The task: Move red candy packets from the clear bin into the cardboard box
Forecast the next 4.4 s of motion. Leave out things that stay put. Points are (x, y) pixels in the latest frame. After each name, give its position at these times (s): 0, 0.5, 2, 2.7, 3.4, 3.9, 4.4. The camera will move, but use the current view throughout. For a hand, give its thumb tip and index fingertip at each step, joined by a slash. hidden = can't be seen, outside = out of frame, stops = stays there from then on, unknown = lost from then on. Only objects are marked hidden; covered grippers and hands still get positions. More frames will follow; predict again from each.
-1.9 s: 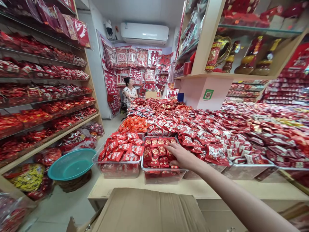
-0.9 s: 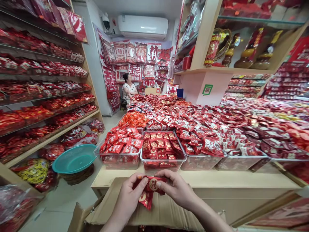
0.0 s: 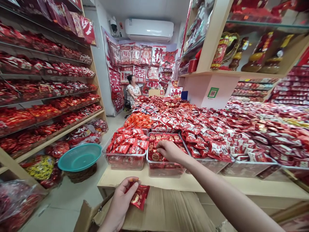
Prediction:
red candy packet with gold emblem: (139, 197) (140, 196) (139, 203) stops
left hand: (137, 182)/(137, 179) (140, 183)/(139, 180) (139, 184)/(142, 180) (141, 185)/(143, 180) (142, 186)/(144, 182) unknown
right hand: (159, 150)/(157, 153) (158, 154)/(159, 156) (167, 153)/(163, 146) (169, 158)/(167, 159) (180, 136)/(176, 137) (163, 140)/(162, 141) (161, 146)/(162, 147)

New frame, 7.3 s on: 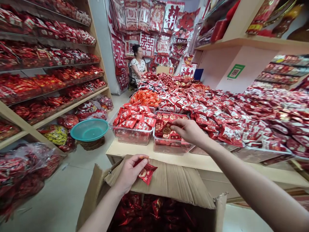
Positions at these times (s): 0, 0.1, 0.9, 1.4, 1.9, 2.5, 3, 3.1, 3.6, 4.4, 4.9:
red candy packet with gold emblem: (146, 173) (146, 173) (146, 173) (146, 172) (146, 172) (146, 171) (158, 181) (161, 183) (162, 190) (159, 156) (157, 155)
red candy packet with gold emblem: hidden hidden hidden hidden hidden hidden (161, 167) (164, 168) (167, 168) hidden hidden
left hand: (147, 160)/(148, 158) (147, 160)/(148, 158) (148, 160)/(149, 158) (147, 160)/(149, 158) (146, 159)/(148, 158) (145, 159)/(146, 155) (159, 165)/(157, 156) (162, 167)/(159, 154) (168, 171)/(169, 166) (165, 141)/(170, 133) (164, 140)/(170, 138)
right hand: (171, 129)/(170, 131) (171, 128)/(170, 131) (170, 136)/(165, 139) (169, 136)/(165, 139) (167, 135)/(163, 138) (164, 129)/(159, 126) (165, 175)/(163, 166) (169, 171)/(167, 168) (171, 173)/(175, 171) (194, 133)/(191, 131) (185, 137)/(181, 137)

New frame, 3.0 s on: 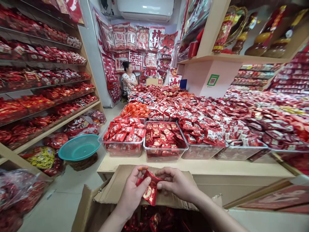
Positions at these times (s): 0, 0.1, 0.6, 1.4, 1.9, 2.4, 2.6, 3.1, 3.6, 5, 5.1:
red candy packet with gold emblem: (149, 194) (152, 195) (154, 202) (150, 167) (149, 167) (147, 166) (145, 165) (144, 164) (143, 164) (169, 168) (169, 168)
red candy packet with gold emblem: (152, 179) (154, 179) (158, 178) hidden hidden hidden hidden hidden hidden hidden hidden
left hand: (150, 176)/(148, 167) (152, 178)/(150, 165) (159, 181)/(161, 176) (155, 151)/(159, 143) (154, 150)/(160, 147) (152, 151)/(158, 140) (150, 150)/(156, 138) (149, 150)/(155, 140) (148, 149)/(156, 140) (172, 170)/(171, 166) (172, 169)/(172, 162)
right hand: (156, 186)/(155, 177) (160, 182)/(159, 178) (162, 184)/(166, 181) (181, 140)/(178, 138) (175, 145)/(171, 146) (176, 137)/(172, 140) (164, 141)/(160, 142) (168, 141)/(164, 143) (172, 143)/(168, 146) (176, 174)/(177, 174) (176, 172)/(176, 173)

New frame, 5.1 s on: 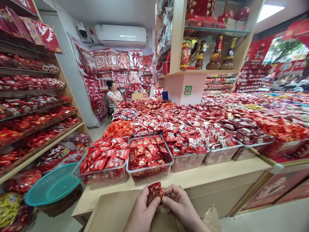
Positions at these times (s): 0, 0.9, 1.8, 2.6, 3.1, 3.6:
red candy packet with gold emblem: (155, 192) (147, 159) hidden hidden hidden hidden
left hand: (159, 193)/(158, 184) (149, 156)/(153, 155) (160, 161)/(160, 160) (152, 166)/(153, 163) (152, 167)/(151, 166) (148, 166)/(146, 167)
right hand: (162, 196)/(165, 196) (160, 205)/(161, 205) (161, 205)/(161, 204) (164, 161)/(159, 161) (164, 159)/(162, 160) (167, 161)/(162, 164)

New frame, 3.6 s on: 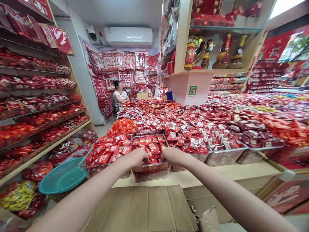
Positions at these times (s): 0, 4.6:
left hand: (149, 164)/(147, 164) (137, 213)/(141, 202)
right hand: (168, 160)/(162, 163) (167, 196)/(166, 195)

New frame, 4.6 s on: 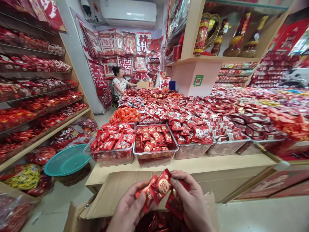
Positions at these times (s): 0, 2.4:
handful of red candy packets: (147, 195) (128, 193)
red candy packet with gold emblem: (163, 186) (154, 137)
left hand: (146, 194)/(149, 184) (129, 189)/(129, 183)
right hand: (174, 180)/(172, 179) (155, 137)/(156, 138)

